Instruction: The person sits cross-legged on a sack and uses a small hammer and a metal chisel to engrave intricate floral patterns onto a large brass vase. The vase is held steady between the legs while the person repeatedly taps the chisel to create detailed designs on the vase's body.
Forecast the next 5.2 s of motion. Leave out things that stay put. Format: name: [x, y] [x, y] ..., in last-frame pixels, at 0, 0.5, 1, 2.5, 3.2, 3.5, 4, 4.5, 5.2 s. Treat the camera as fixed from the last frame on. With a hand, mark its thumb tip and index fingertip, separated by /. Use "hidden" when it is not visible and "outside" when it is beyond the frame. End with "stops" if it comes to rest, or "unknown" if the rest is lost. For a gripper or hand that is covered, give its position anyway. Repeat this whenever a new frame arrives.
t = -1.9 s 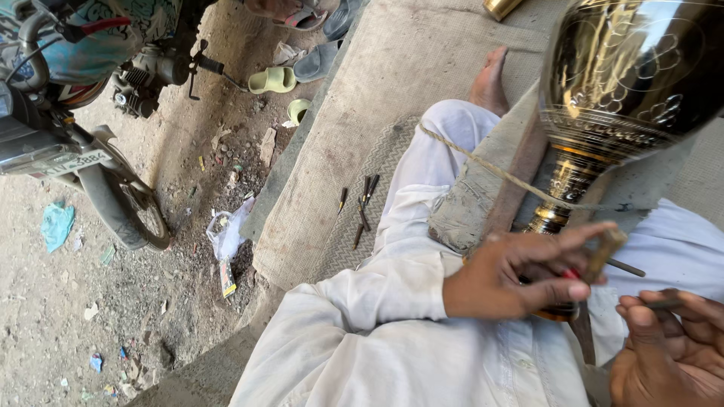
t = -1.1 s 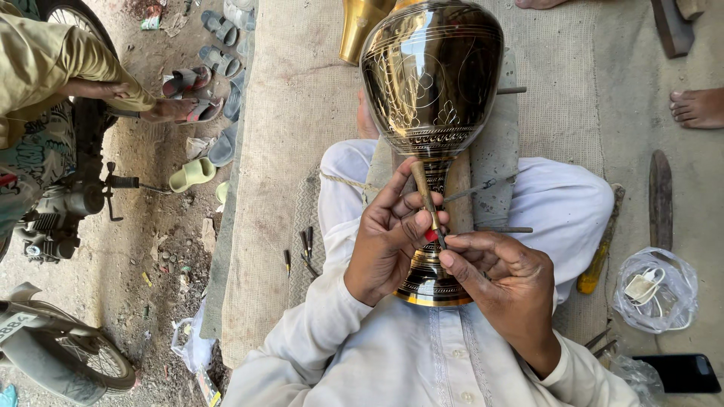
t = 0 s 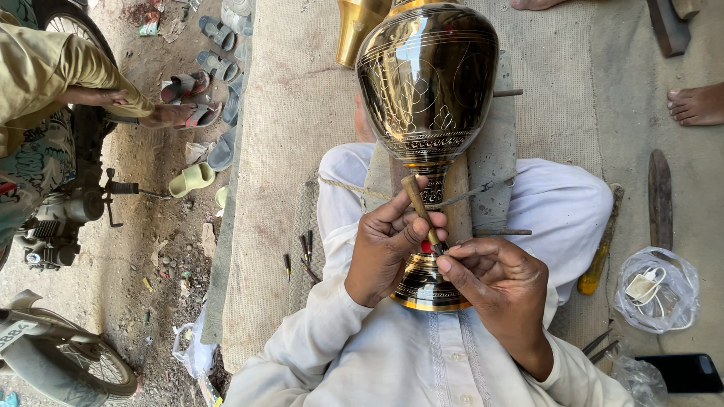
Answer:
brass-handled engraving chisel: [421, 210] [413, 207] [418, 211] [399, 204] [402, 204] [403, 208] [407, 212] [400, 202] [395, 202]
small steel chisel bit: [439, 250] [435, 246] [438, 246] [429, 254] [425, 249] [427, 248] [429, 252] [433, 260] [415, 237]
left hand: [424, 222]/[423, 178] [413, 211]/[418, 175] [421, 219]/[418, 175] [400, 217]/[383, 163] [408, 209]/[390, 161] [419, 225]/[390, 167] [406, 220]/[375, 164] [391, 194]/[394, 164] [386, 192]/[391, 164]
right hand: [447, 263]/[453, 250] [485, 245]/[460, 244] [443, 263]/[456, 237] [441, 265]/[449, 249] [434, 267]/[444, 251] [434, 263]/[444, 245] [434, 262]/[445, 248] [436, 270]/[447, 255] [425, 254]/[437, 236]

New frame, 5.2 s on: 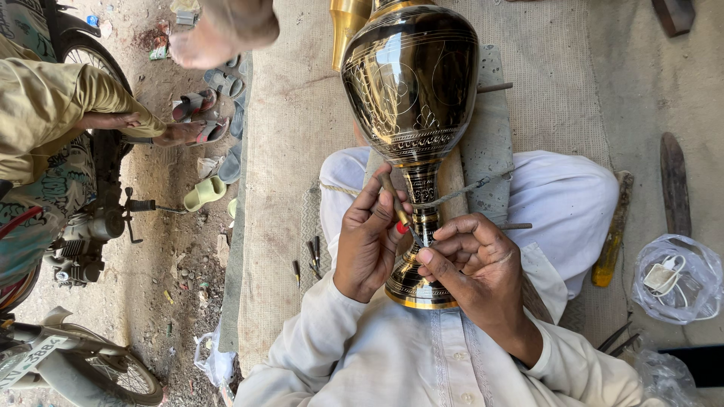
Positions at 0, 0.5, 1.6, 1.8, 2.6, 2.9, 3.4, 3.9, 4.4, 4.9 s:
brass-handled engraving chisel: [396, 203] [400, 210] [413, 211] [413, 210] [416, 218] [411, 216] [368, 194] [380, 174] [394, 181] [399, 194]
wooden mallet stick: [535, 303] [535, 303] [535, 303] [535, 303] [535, 303] [535, 303] [535, 303] [550, 263] [559, 239] [485, 209]
small steel chisel bit: [416, 237] [427, 245] [429, 255] [428, 253] [430, 256] [430, 249] hidden hidden hidden hidden
left hand: [386, 194]/[390, 166] [401, 215]/[387, 169] [418, 224]/[410, 174] [416, 219]/[410, 177] [423, 232]/[428, 211] [422, 237]/[427, 212] [372, 200]/[373, 186] [384, 178]/[391, 167] [387, 185]/[397, 172] [395, 196]/[404, 184]
right hand: [427, 253]/[438, 235] [431, 258]/[447, 241] [456, 243]/[446, 227] [466, 243]/[451, 227] [434, 268]/[460, 232] [437, 257]/[461, 225] [540, 208]/[559, 200] [511, 273]/[513, 248] [551, 264]/[575, 245] [532, 236]/[537, 203]

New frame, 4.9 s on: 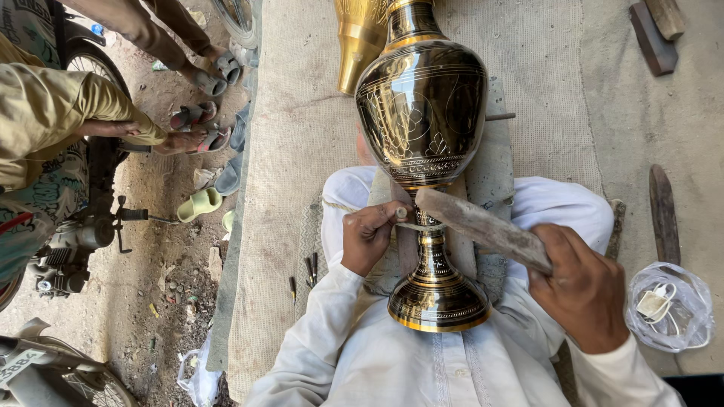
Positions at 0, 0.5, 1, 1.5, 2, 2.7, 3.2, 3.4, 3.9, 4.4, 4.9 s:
wooden mallet stick: [503, 237] [465, 220] [473, 226] [479, 224] [479, 218] [463, 219] [477, 216] [490, 216] [470, 226] [537, 216] [533, 207]
left hand: [395, 215]/[404, 204] [391, 218]/[396, 216] [393, 219]/[398, 215] [390, 219]/[395, 217] [391, 218]/[396, 213] [394, 228]/[393, 224] [395, 222]/[399, 217] stops
right hand: [530, 260]/[536, 228] [511, 245]/[500, 202] [518, 237]/[499, 204] [517, 242]/[496, 210] [518, 242]/[502, 209] [514, 227]/[509, 203] [515, 243]/[500, 215] [503, 218]/[536, 202] [509, 248]/[492, 216] [565, 256]/[567, 233] [560, 247]/[563, 224]

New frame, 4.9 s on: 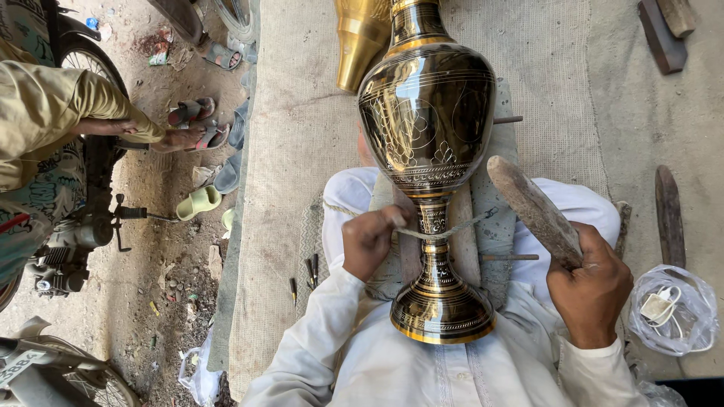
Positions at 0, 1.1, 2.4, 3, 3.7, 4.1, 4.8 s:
brass-handled engraving chisel: [398, 222] [395, 238] [381, 255] [380, 255] [357, 241] [336, 222] [351, 164]
wooden mallet stick: [541, 217] [543, 219] [467, 271] [463, 271] [482, 253] [546, 232] [538, 266]
left hand: [390, 220]/[401, 220] [384, 223]/[393, 228] [385, 259]/[386, 247] [383, 252]/[387, 247] [374, 239]/[378, 235] [350, 223]/[348, 210] [354, 173]/[357, 147]
right hand: [564, 250]/[568, 227] [563, 252]/[568, 231] [493, 267]/[483, 242] [487, 272]/[474, 243] [510, 263]/[499, 233] [571, 272]/[574, 238] [506, 301]/[511, 278]

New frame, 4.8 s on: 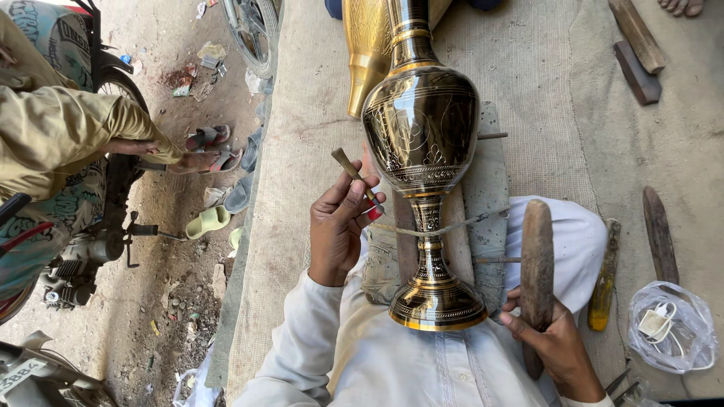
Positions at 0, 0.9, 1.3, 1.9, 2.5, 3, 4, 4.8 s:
brass-handled engraving chisel: [355, 177] [363, 156] [385, 142] [420, 134] [402, 151] [408, 141] [483, 152] [483, 149]
wooden mallet stick: [536, 283] [484, 310] [563, 249] [637, 28] [506, 81] [531, 46] [611, 162] [602, 191]
left hand: [357, 185]/[361, 163] [381, 176]/[367, 140] [410, 158]/[381, 117] [429, 157]/[419, 122] [420, 163]/[402, 134] [428, 155]/[402, 125] [459, 172]/[485, 139] [453, 169]/[485, 133]
right hand: [505, 318]/[511, 296] [479, 335]/[483, 309] [529, 298]/[532, 279] [596, 104]/[600, 49] [658, 57]/[566, 28] [629, 42]/[565, 7] [634, 170]/[653, 165] [583, 224]/[600, 207]

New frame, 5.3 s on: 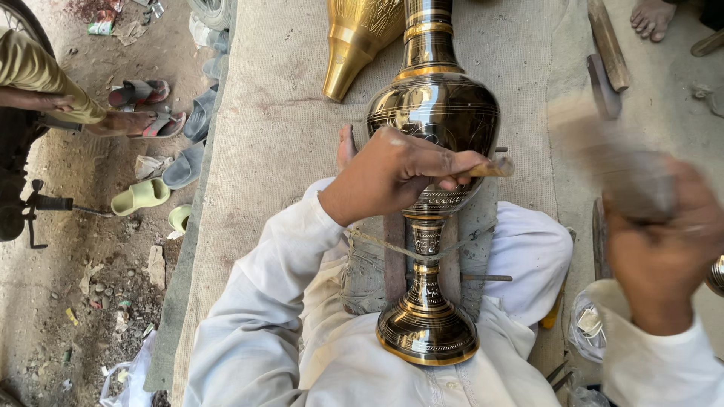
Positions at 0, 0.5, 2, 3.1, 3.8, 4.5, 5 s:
brass-handled engraving chisel: [484, 168] [433, 151] [452, 160] [408, 149] [411, 165] [409, 160] [472, 141]
wooden mallet stick: [620, 167] [569, 103] [654, 85] [547, 188] [537, 112] [522, 100] [604, 93]
left hand: [436, 180]/[482, 156] [416, 174]/[431, 150] [423, 177]/[442, 149] [418, 171]/[416, 148] [424, 169]/[419, 154] [422, 162]/[413, 144] [450, 167]/[462, 135]
right hand: [605, 183]/[621, 161] [632, 113]/[630, 83] [638, 139]/[635, 118] [583, 218]/[583, 202] [607, 127]/[584, 100] [605, 123]/[591, 95] [620, 139]/[623, 109]

